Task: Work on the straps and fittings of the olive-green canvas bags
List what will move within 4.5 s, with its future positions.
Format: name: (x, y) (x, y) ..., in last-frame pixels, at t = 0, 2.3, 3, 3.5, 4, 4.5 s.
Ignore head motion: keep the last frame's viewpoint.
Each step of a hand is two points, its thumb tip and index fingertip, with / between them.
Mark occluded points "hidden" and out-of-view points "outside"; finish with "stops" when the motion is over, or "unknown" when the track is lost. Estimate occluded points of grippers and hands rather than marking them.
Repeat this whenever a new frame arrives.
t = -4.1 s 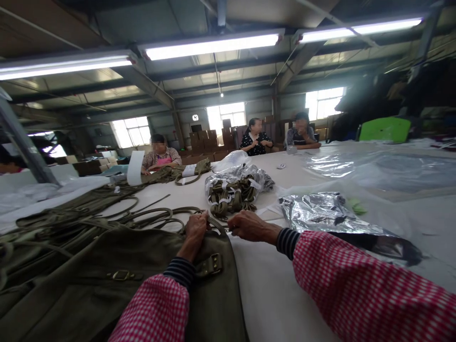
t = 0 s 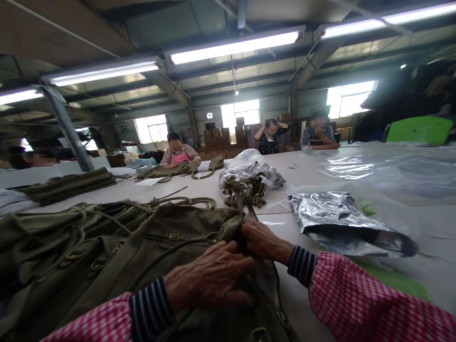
olive-green canvas bag with brass buckles: (182, 268) (197, 239) (185, 265) (179, 266) (178, 265) (176, 270)
small light-green sheet: hidden (394, 284) (388, 268) hidden hidden hidden
left hand: (253, 307)/(249, 278) (228, 266)/(234, 263) (241, 271)/(238, 283) (233, 271)/(236, 280) (228, 270)/(241, 275) (231, 260)/(231, 272)
right hand: (249, 240)/(242, 239) (433, 301)/(431, 312) (397, 282)/(389, 281) (240, 261)/(238, 263) (237, 274)/(240, 270) (245, 282)/(243, 279)

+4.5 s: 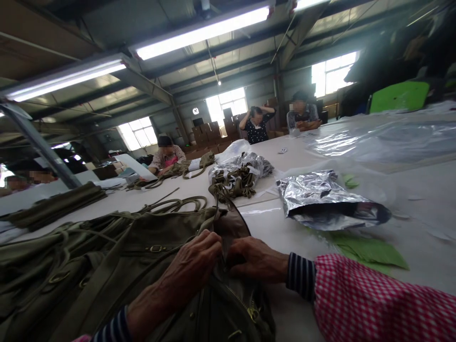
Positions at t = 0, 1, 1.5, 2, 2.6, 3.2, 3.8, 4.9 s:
olive-green canvas bag with brass buckles: (164, 276) (188, 235) (179, 256) (192, 239) (164, 269) (169, 264) (167, 252) (163, 269)
coiled olive strap with white band: hidden hidden hidden hidden hidden hidden (231, 196) (273, 249)
right hand: (233, 274)/(232, 272) (223, 243)/(222, 238) (332, 236)/(332, 239) (323, 254)/(330, 261) (320, 283)/(346, 302) (289, 294)/(309, 297) (240, 198)/(240, 196) (308, 272)/(295, 271)

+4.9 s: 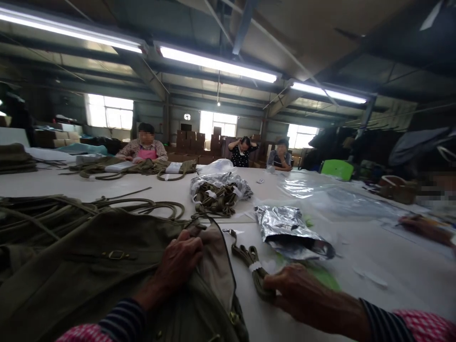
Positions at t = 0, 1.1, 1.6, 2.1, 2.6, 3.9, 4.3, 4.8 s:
olive-green canvas bag with brass buckles: (125, 277) (133, 288) (129, 284) (131, 282) (133, 279) (126, 295) (122, 298) (127, 294)
coiled olive strap with white band: (255, 267) (254, 285) stops
right hand: (279, 292)/(268, 291) (291, 310)/(290, 315) (265, 234)/(266, 242) (254, 216)/(253, 219) (250, 226)/(247, 228) (207, 259)/(216, 257) (203, 259)/(211, 256) (205, 261)/(210, 257)

